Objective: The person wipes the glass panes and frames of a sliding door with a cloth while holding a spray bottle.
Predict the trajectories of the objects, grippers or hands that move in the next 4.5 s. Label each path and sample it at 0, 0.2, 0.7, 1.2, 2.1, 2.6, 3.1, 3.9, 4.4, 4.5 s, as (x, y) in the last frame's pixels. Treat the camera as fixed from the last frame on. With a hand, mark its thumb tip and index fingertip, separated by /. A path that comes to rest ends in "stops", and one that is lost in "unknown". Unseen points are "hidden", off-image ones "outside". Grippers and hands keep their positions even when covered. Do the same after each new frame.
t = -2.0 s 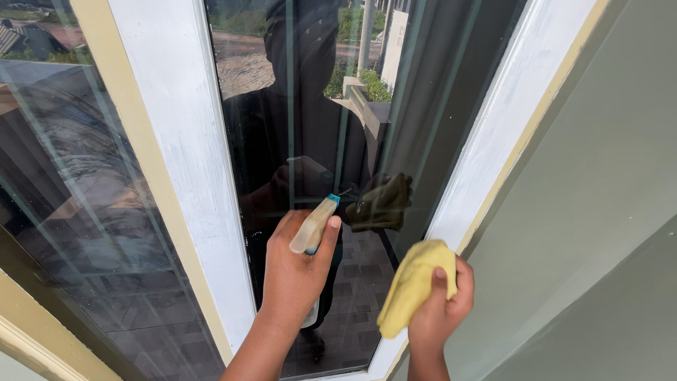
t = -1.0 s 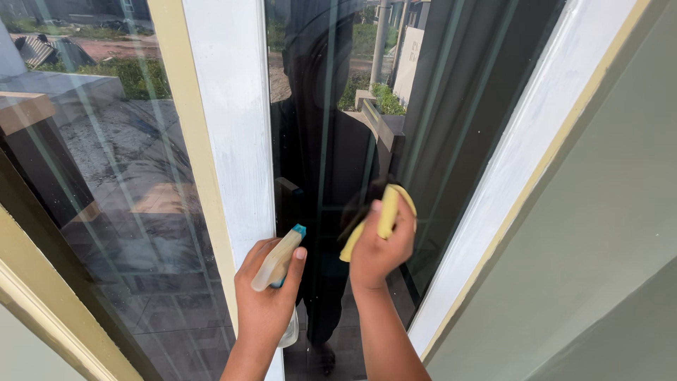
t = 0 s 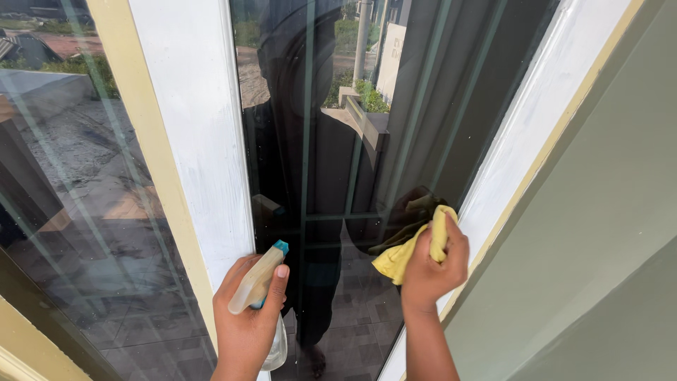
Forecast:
yellow cloth: (417, 248) (385, 231) (341, 254) (407, 270) (358, 283) (381, 290) (314, 260) (399, 286) (347, 252) (334, 245)
right hand: (431, 224)/(444, 216) (356, 227)/(379, 214) (317, 251)/(324, 240) (412, 257)/(422, 249) (342, 282)/(344, 274) (411, 286)/(409, 270) (305, 268)/(294, 249) (429, 281)/(430, 269) (343, 250)/(356, 239) (315, 249)/(327, 235)

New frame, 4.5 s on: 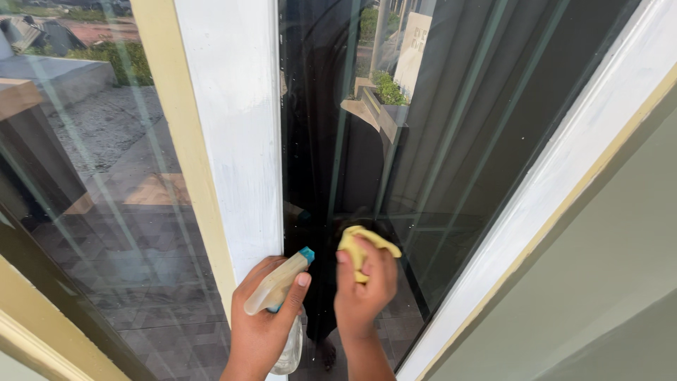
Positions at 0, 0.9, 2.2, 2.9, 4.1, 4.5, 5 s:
clear spray bottle with teal nozzle: (273, 300) (274, 300) (266, 307) (257, 309) (244, 314) (267, 308) (257, 315)
yellow cloth: (364, 249) (441, 267) (455, 250) (342, 242) (339, 196) (443, 202) (427, 213)
left hand: (309, 272)/(305, 267) (310, 270)/(307, 268) (302, 276)/(302, 272) (292, 277)/(294, 272) (279, 282)/(281, 275) (303, 279)/(302, 271) (294, 283)/(294, 277)
right hand: (344, 252)/(356, 238) (460, 252)/(471, 247) (457, 236)/(481, 227) (317, 245)/(322, 229) (293, 208)/(311, 171) (428, 186)/(453, 165) (433, 209)/(431, 184)

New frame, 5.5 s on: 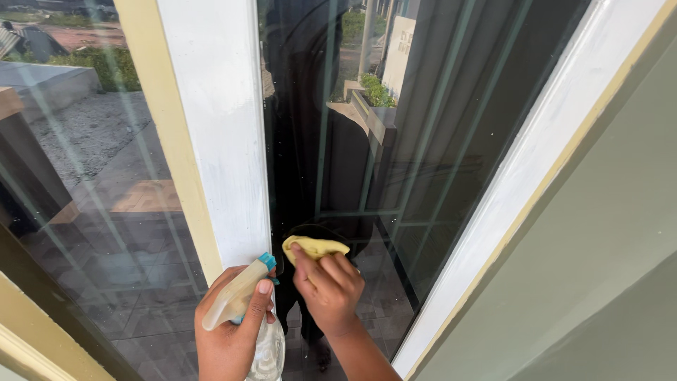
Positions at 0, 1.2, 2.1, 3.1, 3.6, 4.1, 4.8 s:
yellow cloth: (315, 252) (311, 275) (402, 272) (407, 297) (356, 289) (339, 286) (404, 253)
left hand: (270, 278)/(272, 273) (273, 269)/(275, 263) (280, 276)/(283, 271) (284, 276)/(285, 271) (276, 281)/(277, 274) (271, 280)/(274, 273) (277, 279)/(280, 275)
right hand: (302, 257)/(295, 245) (280, 278)/(286, 258) (398, 264)/(411, 252) (408, 283)/(424, 279) (337, 288)/(347, 275) (319, 281)/(327, 270) (396, 244)/(408, 233)

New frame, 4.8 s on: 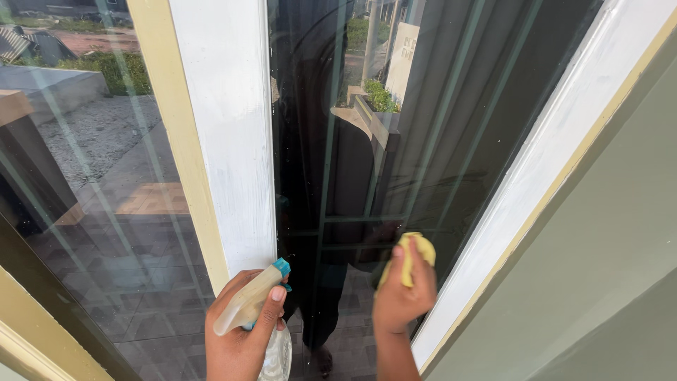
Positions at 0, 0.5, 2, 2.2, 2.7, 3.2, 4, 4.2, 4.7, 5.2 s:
yellow cloth: (410, 257) (308, 263) (324, 222) (353, 221) (460, 210) (347, 176) (462, 199) (457, 195) (434, 187) (315, 250)
right hand: (401, 248)/(414, 236) (280, 265)/(285, 250) (292, 224)/(299, 208) (331, 212)/(341, 200) (471, 185)/(483, 176) (314, 173)/(328, 154) (481, 183)/(497, 175) (467, 195)/(482, 178) (439, 180)/(459, 160) (305, 258)/(311, 241)

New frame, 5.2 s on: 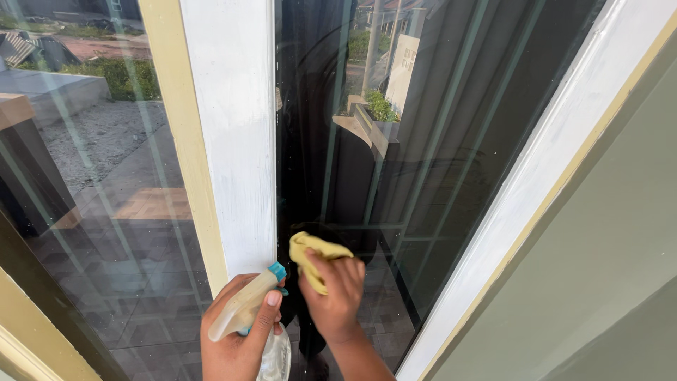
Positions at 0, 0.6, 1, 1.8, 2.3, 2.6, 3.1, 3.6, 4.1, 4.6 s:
clear spray bottle with teal nozzle: (241, 321) (238, 325) (231, 325) (248, 318) (248, 317) (243, 324) (264, 315) (282, 302) (275, 306) (276, 305)
yellow cloth: (315, 257) (430, 265) (330, 287) (417, 231) (378, 305) (422, 272) (351, 279) (423, 287) (370, 251) (421, 276)
left hand: (278, 290)/(281, 281) (274, 293)/(275, 285) (267, 292)/(269, 286) (280, 286)/(283, 281) (281, 286)/(283, 282) (277, 292)/(278, 287) (298, 286)/(297, 280) (316, 279)/(307, 273) (309, 286)/(306, 285) (310, 285)/(306, 282)
right hand: (306, 265)/(312, 249) (423, 264)/(441, 249) (313, 290)/(326, 279) (397, 227)/(425, 220) (374, 300)/(390, 290) (423, 259)/(452, 253) (341, 278)/(349, 260) (425, 274)/(442, 269) (351, 252)/(365, 239) (423, 261)/(440, 257)

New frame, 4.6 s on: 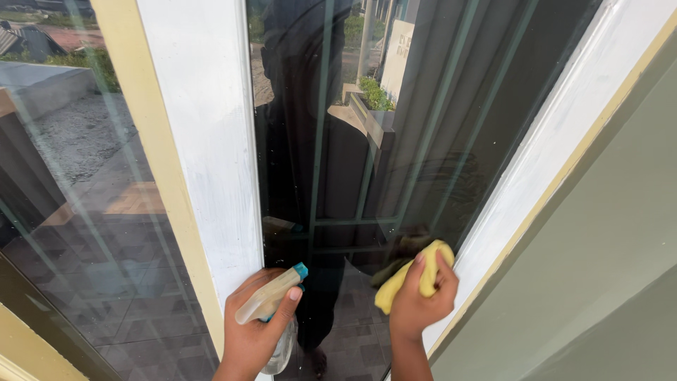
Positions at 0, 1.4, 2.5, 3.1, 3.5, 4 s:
yellow cloth: (417, 273) (369, 227) (378, 243) (436, 231) (369, 241) (441, 244)
right hand: (419, 258)/(436, 253) (343, 228)/(361, 212) (357, 237)/(373, 219) (440, 208)/(459, 204) (342, 246)/(355, 229) (438, 227)/(457, 220)

